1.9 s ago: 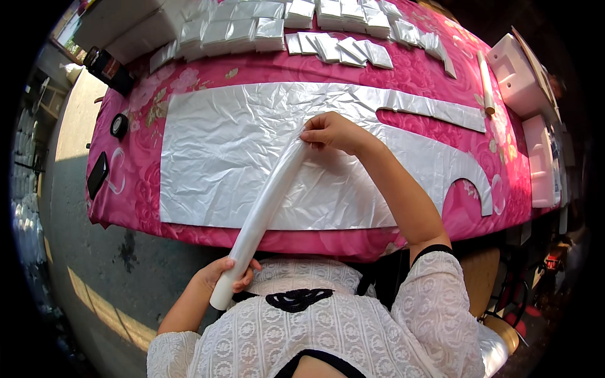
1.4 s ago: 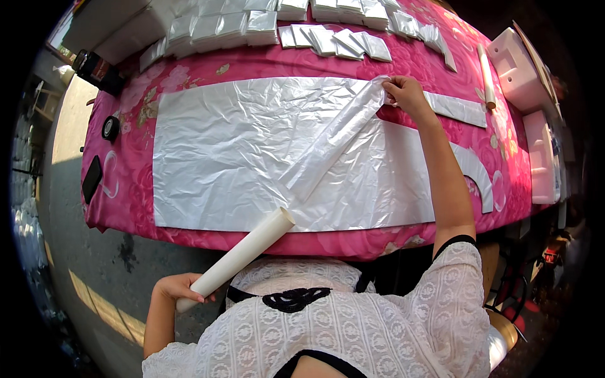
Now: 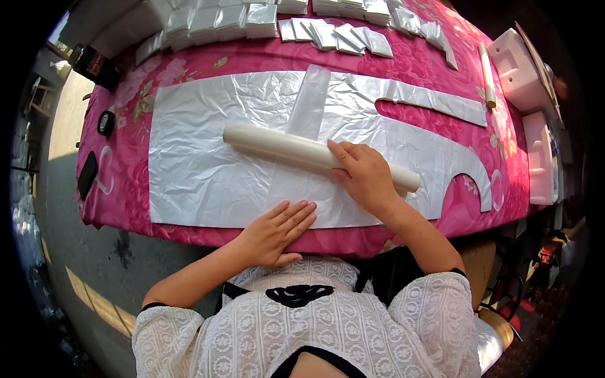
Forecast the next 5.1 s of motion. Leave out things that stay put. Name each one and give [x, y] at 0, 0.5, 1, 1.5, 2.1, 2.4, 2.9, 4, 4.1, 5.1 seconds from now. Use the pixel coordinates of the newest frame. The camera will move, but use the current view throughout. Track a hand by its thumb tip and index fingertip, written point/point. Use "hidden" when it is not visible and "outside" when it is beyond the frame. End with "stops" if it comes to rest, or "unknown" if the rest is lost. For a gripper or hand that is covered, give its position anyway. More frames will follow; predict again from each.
white tube roller: [320, 155] [320, 182] [304, 91] [304, 98] stops
white plastic apron: [302, 142] [303, 154] [302, 162] [302, 182] [303, 162] [303, 156] [304, 150] [317, 180] [316, 179] [321, 162]
left hand: [303, 256]/[313, 213] [305, 249]/[309, 206] [296, 249]/[313, 227] [285, 247]/[294, 237] [286, 188]/[289, 168] [306, 201]/[305, 162] [290, 178]/[300, 152] [298, 204]/[301, 172] [299, 198]/[298, 166] [338, 193]/[325, 143]
right hand: [339, 170]/[335, 141] [342, 188]/[330, 161] [317, 97]/[308, 75] [320, 207]/[301, 191] [319, 179]/[317, 177] [317, 163]/[321, 173] [324, 161]/[306, 145] [332, 193]/[330, 186] [331, 188]/[331, 185] [329, 162]/[334, 179]

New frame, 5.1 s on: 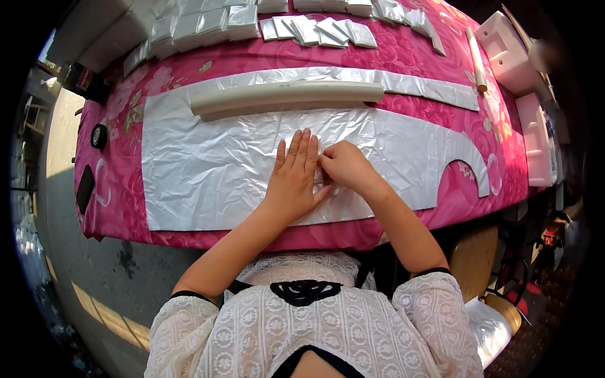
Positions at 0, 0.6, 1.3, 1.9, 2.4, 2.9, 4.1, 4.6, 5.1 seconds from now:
white tube roller: [287, 95] [287, 95] [287, 95] [287, 95] [299, 126] [345, 168] [353, 169] [362, 174] [366, 170]
white plastic apron: [308, 159] [308, 158] [251, 258] [363, 40] [367, 38] stops
white plastic apron: [270, 147] [270, 147] [270, 147] [270, 147] [270, 147] [343, 148] [293, 155] [306, 158] [319, 150]
left hand: [329, 187]/[311, 139] [297, 212]/[281, 172] [251, 266]/[250, 258] [258, 242]/[257, 218] [292, 214]/[288, 176] [355, 217]/[357, 168] [182, 176]/[183, 177] [242, 163]/[245, 136] [336, 185]/[337, 148]
right hand: [318, 158]/[324, 174] [300, 167]/[303, 137] [257, 246]/[259, 237] [371, 42]/[377, 42] [346, 174]/[347, 140] [449, 154]/[454, 142] [342, 246]/[360, 236] [353, 248]/[363, 245] [355, 197]/[366, 211]

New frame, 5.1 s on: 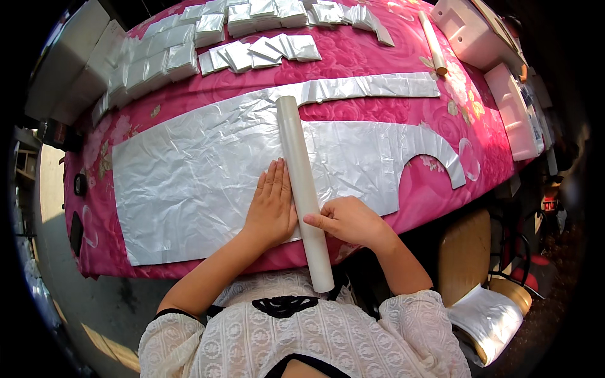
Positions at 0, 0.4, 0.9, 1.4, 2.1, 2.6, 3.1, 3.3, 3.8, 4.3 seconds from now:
white tube roller: [302, 189] [304, 189] [304, 189] [304, 189] [227, 216] [153, 226] [132, 228] [120, 226] [161, 198] [206, 197]
white plastic apron: [251, 178] [252, 172] [251, 171] [243, 169] [201, 178] [169, 195] [143, 201] [138, 184] [189, 142] [226, 155]
left hand: [290, 205]/[284, 167] [291, 206]/[285, 168] [293, 202]/[285, 167] [308, 199]/[300, 163] [169, 253]/[153, 224] [158, 293]/[147, 273] [175, 285]/[160, 267] [156, 304]/[174, 266] [206, 291]/[220, 259] [237, 274]/[232, 241]
right hand: [304, 215]/[324, 226] [317, 83]/[306, 87] [432, 47]/[415, 31] [135, 239]/[126, 208] [211, 253]/[190, 227] [173, 230]/[154, 210] [121, 218]/[120, 180] [106, 209]/[117, 187] [147, 184]/[156, 162] [188, 182]/[201, 175]

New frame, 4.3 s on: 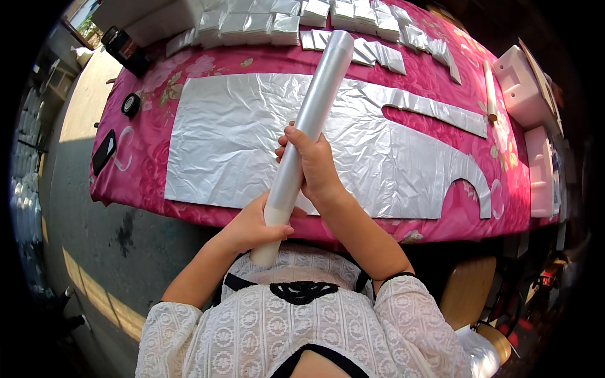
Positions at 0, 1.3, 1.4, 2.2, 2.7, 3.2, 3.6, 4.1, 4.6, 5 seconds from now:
white tube roller: [301, 146] [278, 207] [278, 207] [304, 187] [326, 178] [365, 141] [351, 175] [325, 104] stops
white plastic apron: [309, 123] [292, 187] [291, 188] [326, 155] [332, 141] [325, 146] [328, 145] [320, 156] [318, 175] [318, 186]
left hand: [295, 233]/[294, 202] [251, 245]/[267, 245] [250, 246]/[266, 245] [274, 203]/[282, 175] [313, 247]/[324, 203] [315, 253]/[327, 211] [312, 242]/[334, 212] [319, 241]/[339, 224] [297, 241]/[313, 229] [297, 233]/[308, 222]
right hand: [286, 127]/[289, 130] [329, 129]/[329, 133] [330, 129]/[331, 133] [363, 98]/[362, 101] [355, 89]/[361, 83] [378, 158]/[377, 131] [371, 180]/[363, 155] [337, 113]/[327, 91] [332, 191]/[318, 177] [334, 196]/[317, 182]

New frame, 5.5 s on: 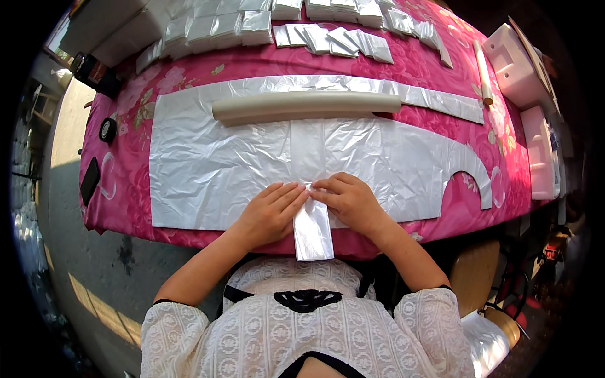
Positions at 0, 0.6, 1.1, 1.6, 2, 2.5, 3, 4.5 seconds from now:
white plastic apron: [310, 197] [312, 162] [309, 154] [312, 155] [322, 190] [323, 179] [319, 165] [243, 280]
left hand: [294, 213]/[305, 193] [292, 180]/[289, 153] [320, 212]/[308, 170] [302, 187]/[308, 161] [301, 218]/[317, 196] [306, 192]/[307, 166] [307, 173]/[288, 136] [233, 251]/[242, 255]
right hand: [326, 202]/[313, 193] [324, 175]/[327, 181] [324, 179]/[331, 169] [329, 164]/[314, 150] [336, 194]/[323, 186] [340, 186]/[337, 181] [336, 172]/[338, 177] [228, 250]/[218, 223]

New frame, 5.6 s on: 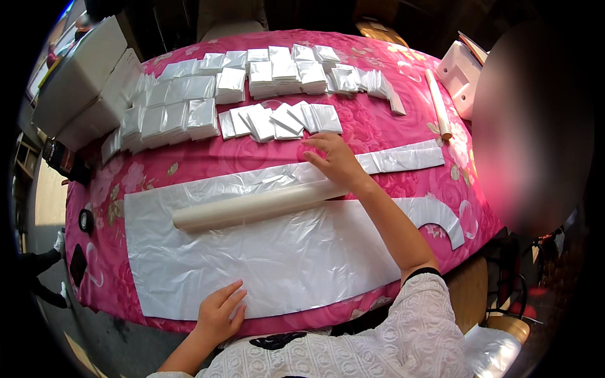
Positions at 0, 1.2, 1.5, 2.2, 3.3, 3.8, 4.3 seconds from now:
white tube roller: [262, 204] [321, 263] [331, 273] [321, 263] stops
white plastic apron: [265, 241] [303, 236] [314, 248] [266, 238] [270, 245] [275, 246] [262, 236]
left hand: [243, 306]/[245, 293] [327, 287]/[328, 253] [338, 294]/[339, 261] [172, 253]/[173, 254] unknown
right hand: [306, 157]/[305, 143] [445, 217]/[446, 214] [402, 240]/[407, 238] [321, 323]/[338, 313] [310, 193]/[310, 216] [431, 129]/[414, 118] [159, 252]/[158, 227]

